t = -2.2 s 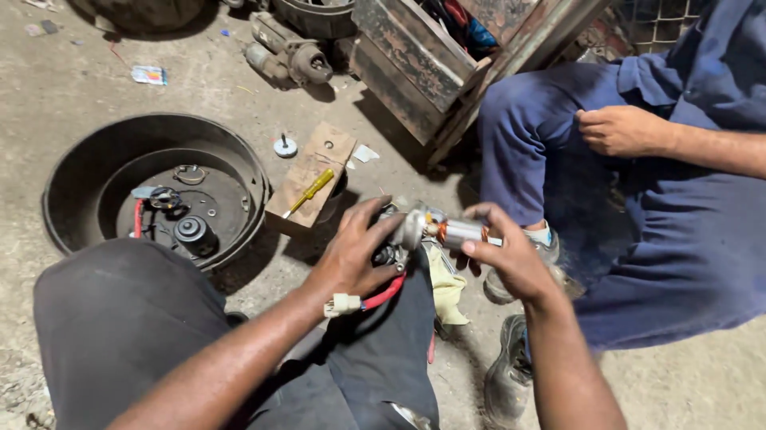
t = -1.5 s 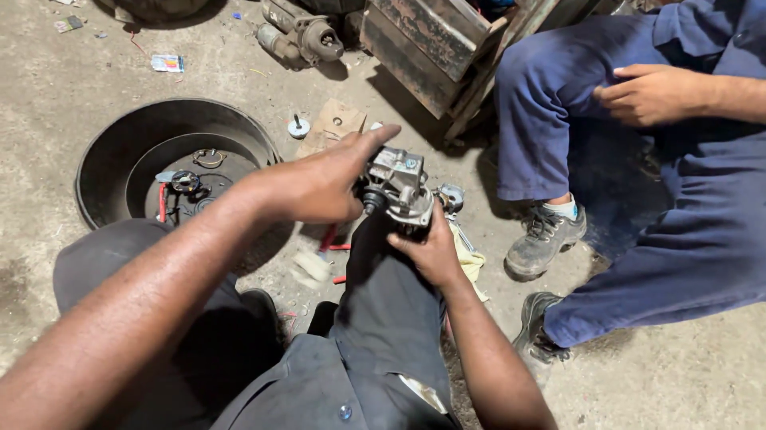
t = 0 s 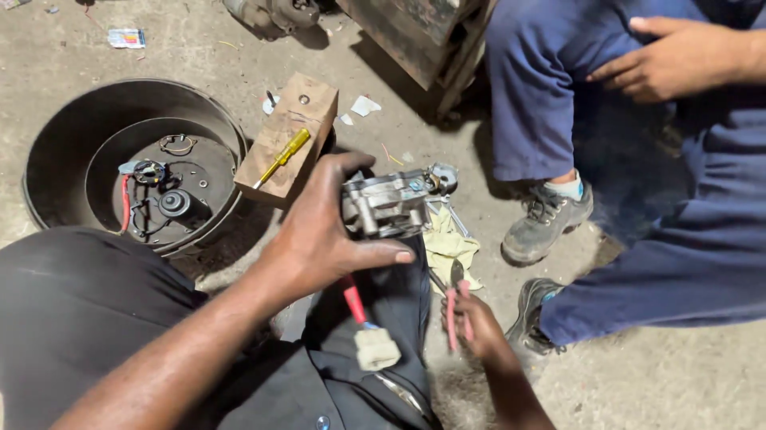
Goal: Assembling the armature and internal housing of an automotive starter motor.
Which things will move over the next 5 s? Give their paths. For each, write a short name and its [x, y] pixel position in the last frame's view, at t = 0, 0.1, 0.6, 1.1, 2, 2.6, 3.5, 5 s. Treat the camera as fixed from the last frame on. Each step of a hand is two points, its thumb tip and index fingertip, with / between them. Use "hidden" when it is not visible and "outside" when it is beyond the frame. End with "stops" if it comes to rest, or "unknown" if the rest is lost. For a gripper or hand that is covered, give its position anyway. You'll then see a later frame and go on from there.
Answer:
motor gear housing with armature and red cable: [385, 205] [386, 209] [394, 219] [392, 223] [386, 218] [394, 229] [378, 236] [356, 223]
pink-handled combination pliers: [457, 305] [477, 304] [492, 248] [498, 258] [620, 223] [487, 268] [456, 285] [441, 264]
left hand: [401, 259]/[358, 156] [404, 265]/[363, 159] [418, 278]/[377, 180] [412, 275]/[374, 188] [405, 276]/[364, 183] [407, 287]/[374, 198] [401, 280]/[370, 194] [363, 255]/[342, 200]
right hand: [454, 300]/[448, 294] [477, 313]/[470, 297] [548, 278]/[517, 271] [511, 307]/[498, 282] [621, 310]/[574, 277] [497, 299]/[495, 294] [534, 308]/[504, 322] [496, 290]/[456, 279]

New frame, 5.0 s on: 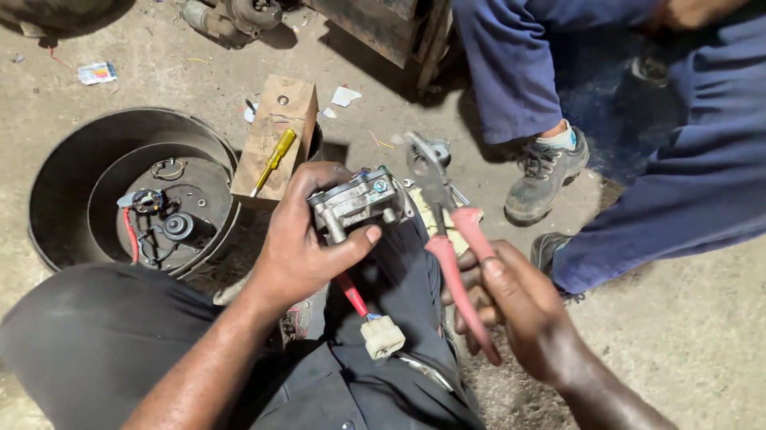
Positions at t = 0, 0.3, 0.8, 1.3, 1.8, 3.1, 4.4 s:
motor gear housing with armature and red cable: [359, 203] [358, 198] [360, 205] [351, 206] [310, 193] [271, 199] [264, 197]
pink-handled combination pliers: [449, 233] [448, 231] [480, 199] [462, 215] [431, 244] [384, 266] [384, 266]
left hand: [370, 233]/[343, 182] [371, 229]/[339, 181] [380, 229]/[343, 181] [367, 227]/[329, 180] [324, 211]/[287, 179] [242, 161]/[282, 167] [208, 173]/[248, 159]
right hand: [506, 249]/[466, 246] [489, 250]/[462, 246] [490, 244]/[469, 251] [476, 238]/[469, 239] [435, 254]/[444, 243] [363, 197]/[319, 153] [295, 224]/[225, 62]

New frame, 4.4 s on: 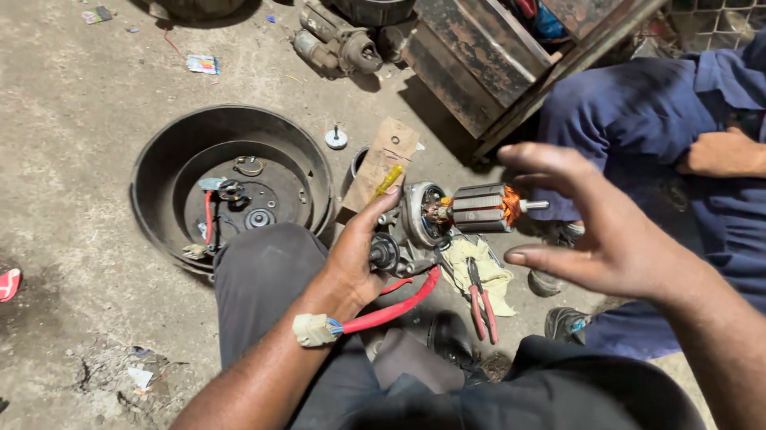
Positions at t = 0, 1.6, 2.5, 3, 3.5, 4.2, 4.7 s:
motor gear housing with armature and red cable: [425, 221] [329, 189] hidden hidden [587, 209] [695, 223] [716, 266]
left hand: [392, 191]/[413, 186] [294, 176]/[327, 166] [425, 205]/[424, 209] [273, 101]/[270, 116] [228, 155]/[224, 152] unknown
right hand: [525, 260]/[534, 139] [344, 262]/[352, 176] unknown

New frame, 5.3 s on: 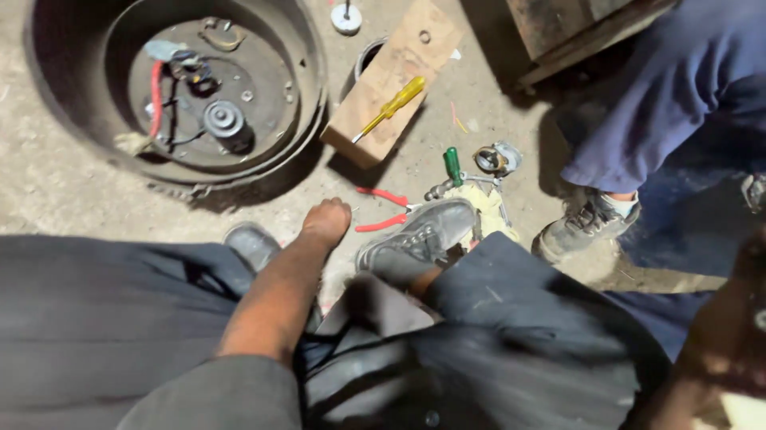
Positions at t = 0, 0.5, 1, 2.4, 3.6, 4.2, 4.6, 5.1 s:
motor gear housing with armature and red cable: [754, 358] [733, 304] [727, 296] [709, 355] [363, 164] [349, 218] [358, 233] [349, 234]
red-handled side cutters: [388, 210] [379, 222] [382, 216] [461, 216] stops
left hand: [341, 213]/[340, 211] [362, 203]/[360, 204] [349, 231]/[353, 227] [417, 135]/[409, 131] [258, 135]/[252, 125] [342, 222]/[257, 147] [323, 311]/[352, 201] [321, 304]/[306, 199]
right hand: [754, 267]/[746, 251] outside [756, 347]/[761, 277] [758, 385]/outside [321, 265]/[380, 135] [323, 258]/[387, 166] [328, 257]/[386, 174] [330, 258]/[381, 185]

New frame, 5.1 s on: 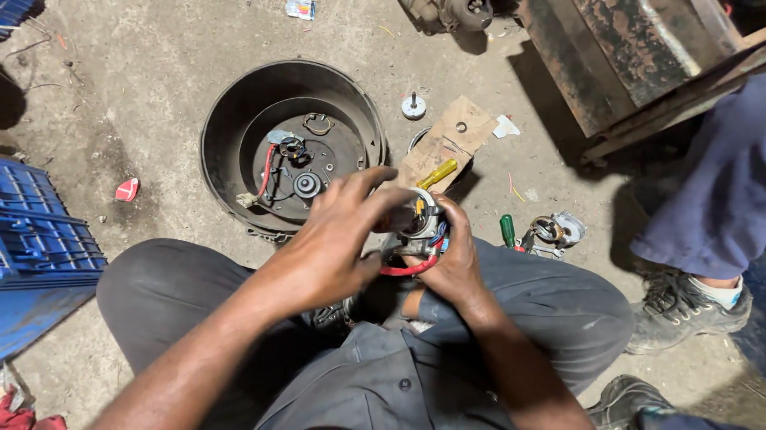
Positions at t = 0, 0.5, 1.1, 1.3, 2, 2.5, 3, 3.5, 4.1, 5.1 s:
motor gear housing with armature and red cable: [414, 225] [414, 222] [414, 217] [412, 217] [419, 232] [412, 231] [413, 236] [416, 245] [430, 237] [397, 212]
left hand: [390, 252]/[389, 190] [380, 253]/[386, 177] [393, 238]/[385, 201] [393, 236]/[384, 202] [386, 258]/[387, 221] [380, 253]/[378, 217] [376, 257]/[377, 216] [363, 267]/[369, 229] [371, 263]/[371, 219] [371, 215]/[373, 192]
right hand: [402, 250]/[441, 199] [399, 253]/[441, 200] [411, 262]/[421, 200] [413, 259]/[414, 203] [433, 288]/[431, 205] [422, 287]/[415, 223] [406, 293]/[413, 203] [425, 255]/[442, 204] [446, 240]/[438, 204] [385, 258]/[410, 193]

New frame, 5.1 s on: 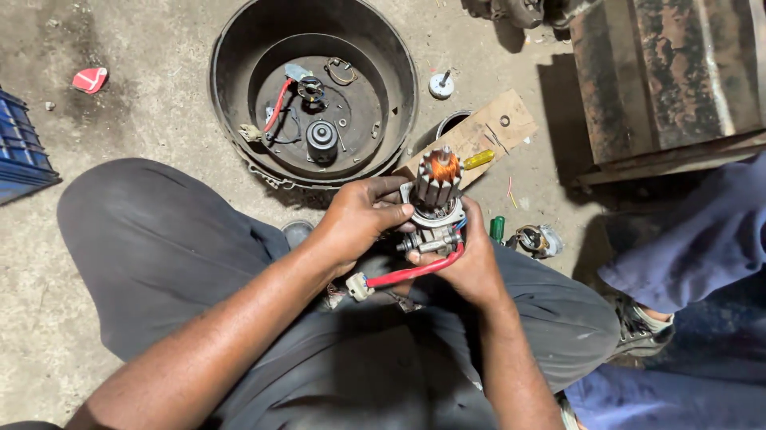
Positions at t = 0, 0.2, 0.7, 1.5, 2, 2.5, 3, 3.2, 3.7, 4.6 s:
motor gear housing with armature and red cable: [434, 211] [433, 210] [430, 211] [425, 216] [436, 223] [468, 238] [476, 236] [477, 235] [460, 241] [485, 238]
black cylindrical motor casing: [322, 141] [322, 141] [322, 141] [322, 141] [322, 141] [322, 141] [319, 143] [328, 123] [339, 165] [349, 171]
left hand: [410, 209]/[412, 182] [407, 206]/[407, 183] [406, 191]/[416, 185] [396, 187]/[413, 183] [455, 220]/[428, 182] [463, 276]/[451, 190] [333, 144]/[334, 123] [340, 137]/[320, 96] [353, 189]/[334, 147] [352, 191]/[341, 141]
right hand: [411, 258]/[450, 194] [409, 256]/[449, 194] [409, 254]/[455, 197] [480, 207]/[445, 192] [471, 201]/[437, 194] [485, 220]/[447, 207] [497, 214]/[462, 212] [486, 213]/[461, 208] [486, 206]/[454, 206] [496, 205]/[465, 207]

